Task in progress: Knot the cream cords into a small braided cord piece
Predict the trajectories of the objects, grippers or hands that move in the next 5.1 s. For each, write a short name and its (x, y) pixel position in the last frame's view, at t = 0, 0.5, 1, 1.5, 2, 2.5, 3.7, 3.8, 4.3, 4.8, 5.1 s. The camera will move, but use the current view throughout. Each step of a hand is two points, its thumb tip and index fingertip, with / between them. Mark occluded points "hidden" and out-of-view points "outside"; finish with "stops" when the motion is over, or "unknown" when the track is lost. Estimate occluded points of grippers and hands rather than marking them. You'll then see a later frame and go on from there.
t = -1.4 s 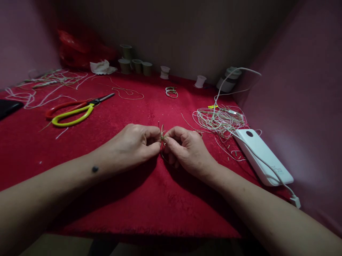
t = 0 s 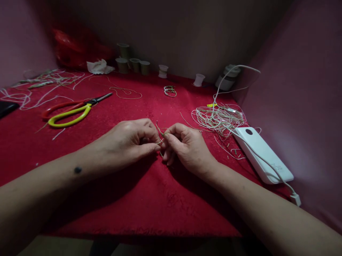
small braided cream cord piece: (162, 140) (162, 139) (162, 139) (161, 139) (161, 139) (160, 139) (162, 143) (162, 143) (157, 148) (163, 135) (163, 135)
right hand: (164, 135)/(165, 141) (165, 135)/(165, 139) (164, 135)/(165, 139) (164, 137)/(164, 143) (162, 138)/(164, 145) (163, 138)/(164, 144) (162, 143)/(163, 149) (161, 144)/(163, 149) (160, 151)/(160, 155) (164, 132)/(167, 141) (163, 133)/(167, 142)

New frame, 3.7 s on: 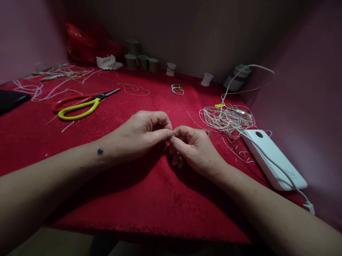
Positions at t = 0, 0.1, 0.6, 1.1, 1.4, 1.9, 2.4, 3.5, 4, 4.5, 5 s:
small braided cream cord piece: (170, 141) (170, 140) (165, 145) (171, 133) (171, 133) (172, 132) (173, 133) (173, 132) (174, 134) (179, 134) (176, 133)
left hand: (173, 133)/(171, 138) (173, 130)/(170, 136) (168, 117)/(167, 120) (169, 132)/(167, 135) (170, 137)/(170, 139) (166, 133)/(168, 132) (171, 137)/(170, 139) (174, 133)/(173, 141) (175, 132)/(172, 138) (176, 138)/(175, 140) (178, 135)/(177, 146)
right hand: (170, 141)/(171, 146) (169, 141)/(171, 147) (168, 148)/(168, 153) (173, 130)/(176, 139) (172, 130)/(175, 140) (172, 130)/(176, 139) (171, 130)/(177, 142) (173, 128)/(177, 140) (174, 126)/(178, 137) (182, 119)/(183, 129) (181, 121)/(181, 132)

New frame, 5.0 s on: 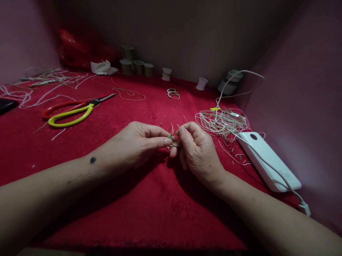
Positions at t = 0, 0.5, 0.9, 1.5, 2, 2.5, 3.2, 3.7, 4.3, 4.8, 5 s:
small braided cream cord piece: (173, 139) (171, 136) (170, 136) (169, 135) (168, 139) (165, 142) (165, 143) (165, 143) stops
left hand: (175, 141)/(174, 152) (174, 136)/(171, 146) (172, 136)/(171, 147) (171, 134)/(165, 146) (171, 142)/(166, 154) (165, 148)/(166, 150) (167, 146)/(160, 155) (167, 146)/(161, 151) (166, 149)/(162, 152) stops
right hand: (178, 127)/(178, 137) (176, 126)/(177, 136) (172, 130)/(176, 135) (178, 134)/(176, 132) (170, 142)/(170, 142) (168, 144)/(170, 148) (171, 145)/(169, 149) (168, 145)/(169, 149) (167, 146)/(173, 146) stops

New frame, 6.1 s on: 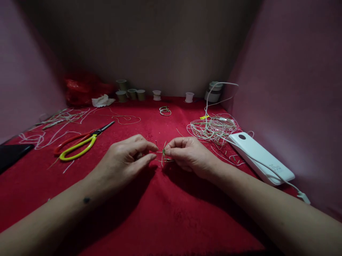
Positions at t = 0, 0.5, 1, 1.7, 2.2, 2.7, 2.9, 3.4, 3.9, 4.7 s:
left hand: (156, 154)/(158, 154) (159, 152)/(158, 156) (159, 150)/(157, 154) (165, 157)/(159, 166) (160, 156)/(156, 160) (156, 152)/(151, 155) (157, 151)/(152, 156) (161, 153)/(156, 160) (161, 154)/(156, 161) (162, 155)/(157, 164)
right hand: (164, 153)/(168, 155) (163, 156)/(162, 154) (161, 157)/(163, 163) (164, 156)/(163, 163) (169, 150)/(164, 154) (176, 156)/(178, 161) (169, 155)/(176, 159) (171, 150)/(172, 149) (167, 152)/(169, 150) (160, 157)/(163, 159)

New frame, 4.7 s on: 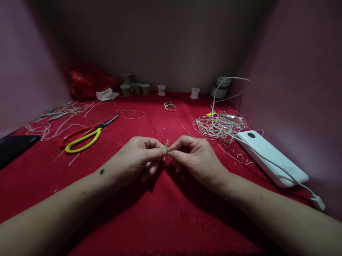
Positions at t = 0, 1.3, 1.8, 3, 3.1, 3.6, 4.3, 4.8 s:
small braided cream cord piece: (166, 149) (167, 150) (167, 149) (164, 158) (164, 159) (169, 160) (171, 161) (164, 148)
left hand: (169, 151)/(163, 159) (172, 153)/(166, 161) (172, 152)/(166, 163) (166, 165)/(165, 169) (168, 165)/(165, 169) (171, 169)/(170, 171) (172, 167)/(169, 172) (167, 151)/(164, 153)
right hand: (166, 153)/(169, 155) (168, 152)/(171, 151) (168, 152)/(168, 156) (168, 157)/(166, 161) (170, 157)/(167, 161) (173, 153)/(169, 155) (176, 142)/(176, 142) (173, 155)/(167, 153)

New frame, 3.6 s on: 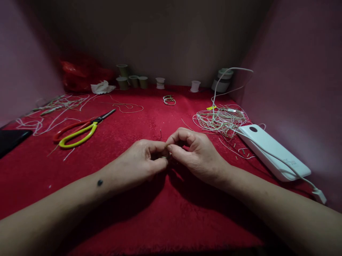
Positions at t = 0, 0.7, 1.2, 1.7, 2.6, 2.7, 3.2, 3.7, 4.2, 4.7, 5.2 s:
small braided cream cord piece: (168, 154) (170, 155) (163, 141) (164, 142) (162, 138) (161, 138) (164, 140) (165, 140) (166, 141) (165, 141) (163, 142)
left hand: (170, 164)/(169, 166) (171, 162)/(167, 167) (166, 145)/(162, 147) (167, 148)/(166, 151) (162, 140)/(160, 142) (161, 140)/(158, 141) (165, 142)/(161, 144) (166, 142)/(163, 148) (168, 143)/(165, 151) (167, 144)/(163, 152) (166, 145)/(163, 152)
right hand: (172, 147)/(168, 150) (175, 136)/(175, 136) (172, 149)/(166, 147) (173, 146)/(167, 149) (174, 147)/(170, 147) (172, 145)/(171, 146) (170, 142)/(174, 139) (173, 144)/(175, 136) (170, 144)/(172, 145) (171, 146)/(169, 144) (165, 149)/(169, 142)

